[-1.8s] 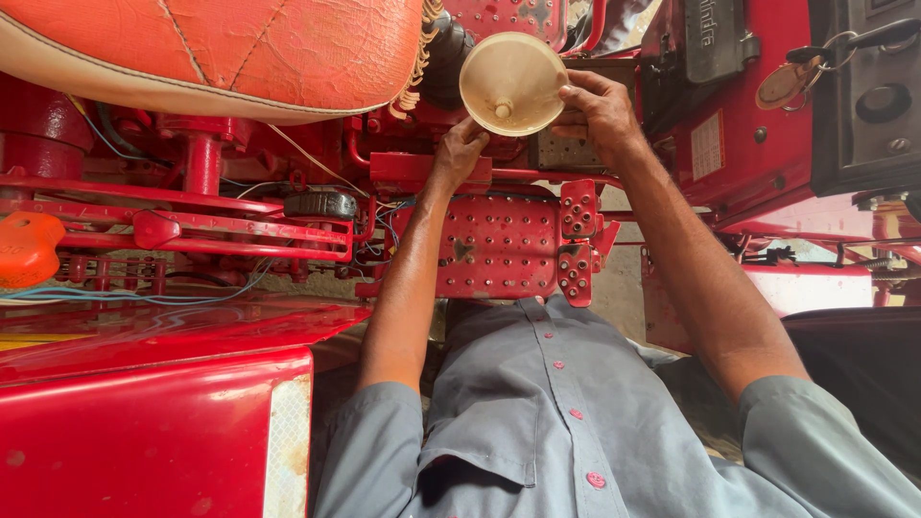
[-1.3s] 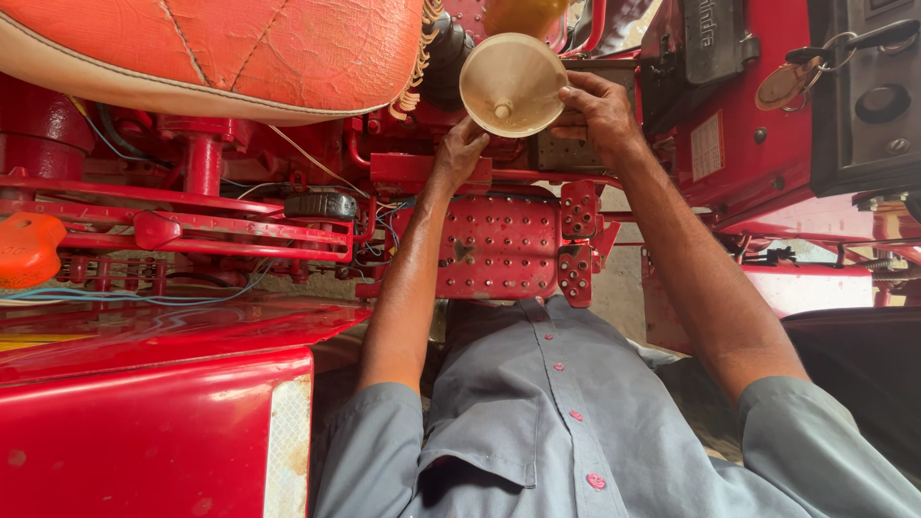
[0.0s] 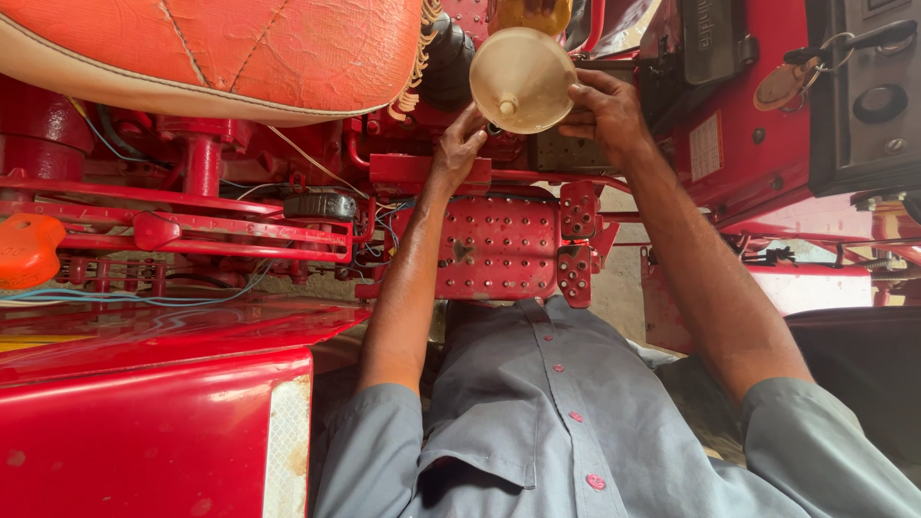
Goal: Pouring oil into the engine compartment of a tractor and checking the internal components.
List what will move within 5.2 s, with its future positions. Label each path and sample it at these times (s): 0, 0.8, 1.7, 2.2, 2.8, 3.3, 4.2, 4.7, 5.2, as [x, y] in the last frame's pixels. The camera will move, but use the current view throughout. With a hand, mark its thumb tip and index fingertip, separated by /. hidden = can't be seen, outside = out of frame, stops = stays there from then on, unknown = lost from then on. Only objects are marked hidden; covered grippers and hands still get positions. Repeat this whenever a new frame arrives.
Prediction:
translucent plastic funnel: [522, 81] [517, 92] hidden hidden hidden hidden outside stops
left hand: [484, 132]/[479, 94] [483, 129]/[483, 99] [486, 132]/[480, 98] [509, 156]/[505, 110] [511, 162]/[514, 115] [497, 158]/[497, 113] [508, 162]/[504, 119] [511, 168]/[507, 119] [498, 163]/[479, 122]
right hand: [575, 84]/[566, 72] [568, 92]/[558, 81] [578, 123]/[565, 122] [561, 131]/[549, 128] [561, 130]/[549, 127] [561, 128]/[549, 125] [560, 124]/[548, 122] [552, 127]/[540, 125] [558, 117]/[542, 118]

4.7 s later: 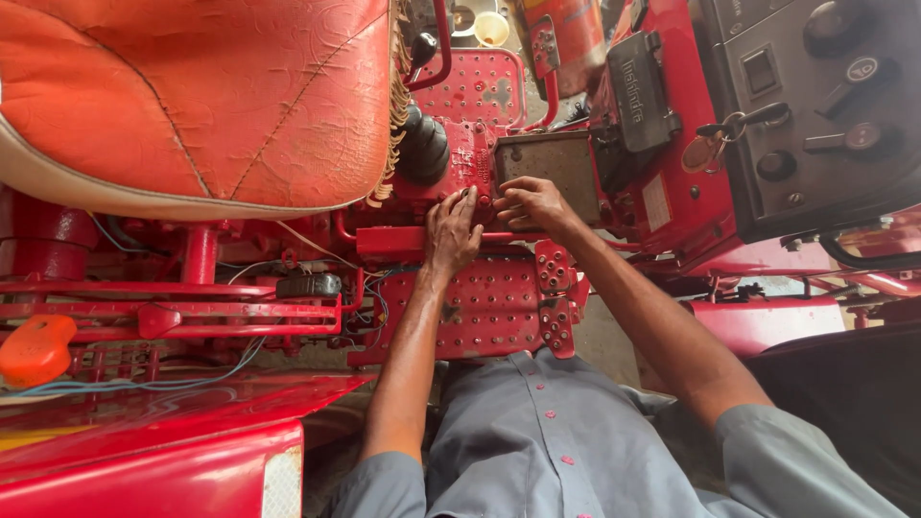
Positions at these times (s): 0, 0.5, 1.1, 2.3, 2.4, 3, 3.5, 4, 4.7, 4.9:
left hand: [480, 227]/[472, 186] [468, 224]/[447, 189] [462, 229]/[434, 192] [460, 234]/[443, 188] stops
right hand: [512, 190]/[503, 188] [517, 181]/[503, 182] [494, 235]/[466, 198] [499, 218]/[468, 197] [498, 225]/[469, 202] [498, 231]/[475, 213] [494, 235]/[468, 208] [496, 236]/[476, 212] [492, 232]/[472, 193] [489, 235]/[474, 200]

